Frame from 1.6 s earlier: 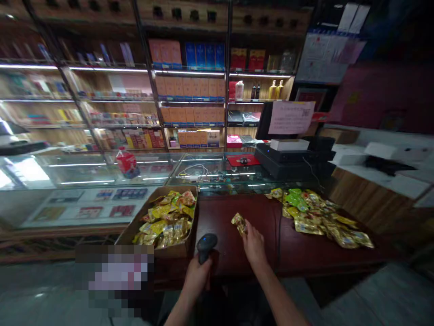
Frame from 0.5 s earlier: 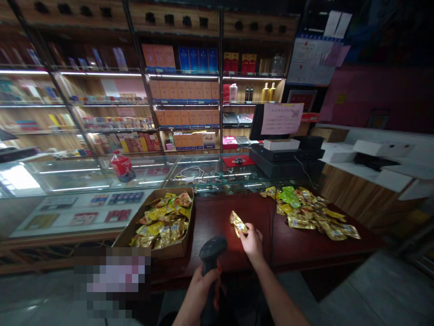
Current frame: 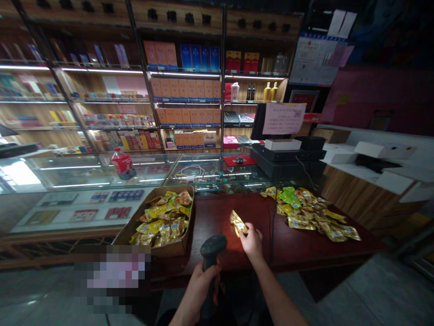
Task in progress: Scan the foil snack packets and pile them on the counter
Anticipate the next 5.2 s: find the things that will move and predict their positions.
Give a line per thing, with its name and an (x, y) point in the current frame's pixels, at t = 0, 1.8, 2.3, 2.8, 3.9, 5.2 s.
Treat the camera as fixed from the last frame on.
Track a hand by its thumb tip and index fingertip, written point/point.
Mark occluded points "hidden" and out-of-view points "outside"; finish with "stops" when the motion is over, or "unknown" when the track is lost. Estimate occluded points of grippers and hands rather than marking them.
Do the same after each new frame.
black handheld barcode scanner: (212, 251) (204, 240) (206, 241) (204, 236) (212, 248) (211, 249)
gold foil snack packet: (238, 224) (221, 205) hidden hidden hidden hidden
gold foil snack packet: hidden hidden hidden (287, 211) (240, 225) (239, 225)
left hand: (221, 263)/(218, 269) (212, 248)/(209, 251) (211, 250)/(209, 252) (212, 245)/(209, 250) (217, 261)/(214, 262) (218, 261)/(212, 272)
right hand: (239, 227)/(243, 226) (222, 206)/(224, 204) (246, 210)/(251, 206) (282, 218)/(293, 212) (247, 225)/(250, 213) (245, 227)/(248, 214)

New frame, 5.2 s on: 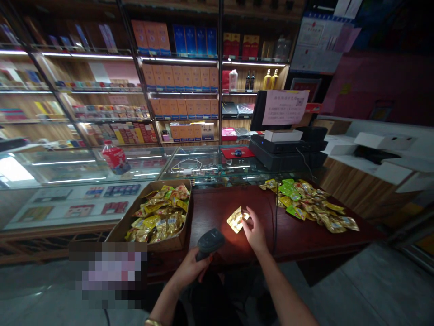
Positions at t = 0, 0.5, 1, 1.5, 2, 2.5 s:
black handheld barcode scanner: (210, 244) (209, 245) (210, 245) (210, 246) (212, 284) (212, 281)
gold foil snack packet: (237, 219) (238, 219) (238, 219) (238, 219) (233, 233) (232, 236)
left hand: (216, 256)/(210, 266) (215, 257)/(210, 265) (214, 258)/(210, 263) (216, 259)/(213, 263) (217, 310)/(219, 293) (218, 307)/(217, 301)
right hand: (244, 221)/(246, 208) (244, 220)/(248, 208) (244, 220)/(248, 208) (245, 220)/(247, 208) (243, 233)/(238, 222) (242, 236)/(238, 224)

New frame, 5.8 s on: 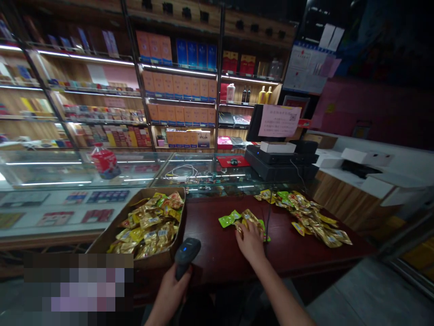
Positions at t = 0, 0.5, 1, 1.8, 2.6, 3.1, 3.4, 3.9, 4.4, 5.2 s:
black handheld barcode scanner: (186, 254) (185, 253) (187, 261) (206, 269) (206, 272) (205, 270) (200, 269) (190, 251) (190, 251) (202, 269)
green foil snack packet: (230, 219) (216, 218) (221, 241) (221, 237) (221, 238) (221, 239) (221, 238) (209, 224) (114, 248) (114, 248)
gold and orange foil snack packet: (244, 224) (240, 229) (240, 229) (240, 229) (240, 229) (240, 229) (240, 229) (240, 229) (237, 230) (231, 231)
left hand: (194, 267)/(190, 272) (194, 265)/(189, 272) (196, 274)/(192, 274) (217, 285)/(209, 295) (216, 291)/(209, 291) (215, 288)/(208, 292) (210, 285)/(204, 287) (198, 260)/(194, 265) (197, 262)/(192, 268) (210, 286)/(204, 289)
right hand: (239, 232)/(239, 224) (215, 218)/(221, 206) (221, 241)/(225, 231) (219, 243)/(223, 231) (219, 242)/(223, 231) (219, 243)/(223, 231) (219, 241)/(224, 230) (209, 222)/(211, 216) (227, 226)/(228, 213) (237, 224)/(229, 222)

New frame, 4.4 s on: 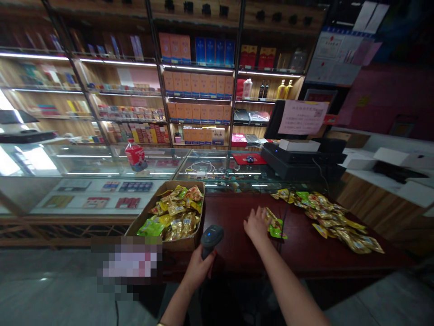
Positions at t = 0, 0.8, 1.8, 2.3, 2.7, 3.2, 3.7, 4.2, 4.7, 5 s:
black handheld barcode scanner: (211, 239) (224, 255) (227, 262) (217, 248) (211, 239) (212, 241) (215, 242) (218, 243) (224, 257) (225, 253)
gold and orange foil snack packet: (254, 224) (248, 224) (246, 226) (244, 226) (192, 203) hidden hidden hidden hidden hidden
yellow foil snack packet: (265, 222) (265, 222) (265, 222) (265, 222) (265, 222) (262, 218) (253, 218) (250, 225) stops
gold foil snack packet: (271, 216) (271, 216) (271, 216) (271, 216) (271, 216) (267, 213) (239, 221) (236, 229) stops
left hand: (218, 249)/(213, 254) (232, 270)/(226, 273) (233, 280)/(230, 274) unknown
right hand: (244, 220)/(245, 208) (254, 218)/(247, 216) (252, 224)/(248, 221) (251, 221)/(247, 220) (205, 196)/(206, 193) (260, 226)/(261, 215) (253, 219)/(248, 220) (248, 228)/(249, 221) (252, 229)/(247, 224) (252, 230)/(246, 225)

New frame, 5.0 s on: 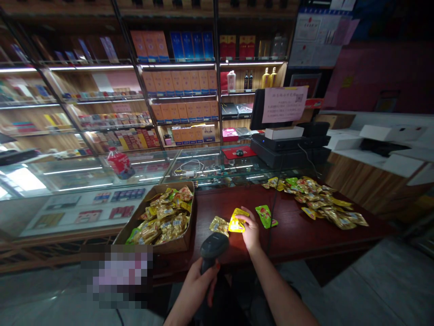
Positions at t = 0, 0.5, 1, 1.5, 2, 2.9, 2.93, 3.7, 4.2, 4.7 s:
black handheld barcode scanner: (214, 249) (217, 243) (206, 242) (206, 240) (194, 248) (203, 241) (203, 241) (202, 239) (207, 244) (227, 247)
yellow foil snack packet: (238, 221) (237, 221) (233, 215) (176, 221) stops
gold foil snack packet: (219, 225) (219, 225) (219, 225) (216, 227) (229, 220) (212, 211) (211, 210) hidden hidden hidden
green foil snack packet with red print: (264, 216) (264, 216) (264, 216) (264, 216) (264, 216) (264, 216) (264, 216) (260, 211) (243, 215) (262, 214)
left hand: (219, 263)/(217, 271) (223, 257)/(220, 263) (213, 248)/(210, 254) (213, 247)/(211, 252) (201, 257)/(202, 264) (210, 247)/(208, 253) (210, 247)/(208, 252) (209, 245)/(207, 254) (213, 254)/(212, 263) (235, 264)/(231, 267)
right hand: (242, 222)/(236, 218) (240, 222)/(235, 218) (233, 216)/(229, 208) (215, 218)/(218, 210) (232, 221)/(234, 219) unknown

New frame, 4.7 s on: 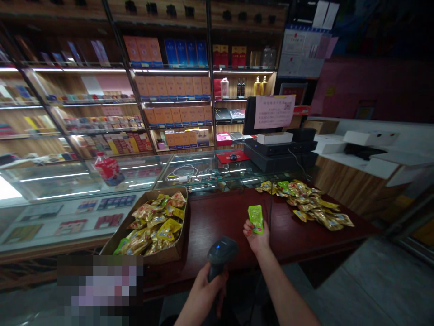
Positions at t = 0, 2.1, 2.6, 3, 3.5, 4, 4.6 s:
black handheld barcode scanner: (221, 254) hidden (207, 245) (208, 245) (206, 246) (193, 267) (205, 285)
green foil snack packet with red print: (256, 219) (132, 231) stops
gold foil snack packet: hidden hidden (253, 210) (251, 219) (223, 233) (218, 241) (230, 230)

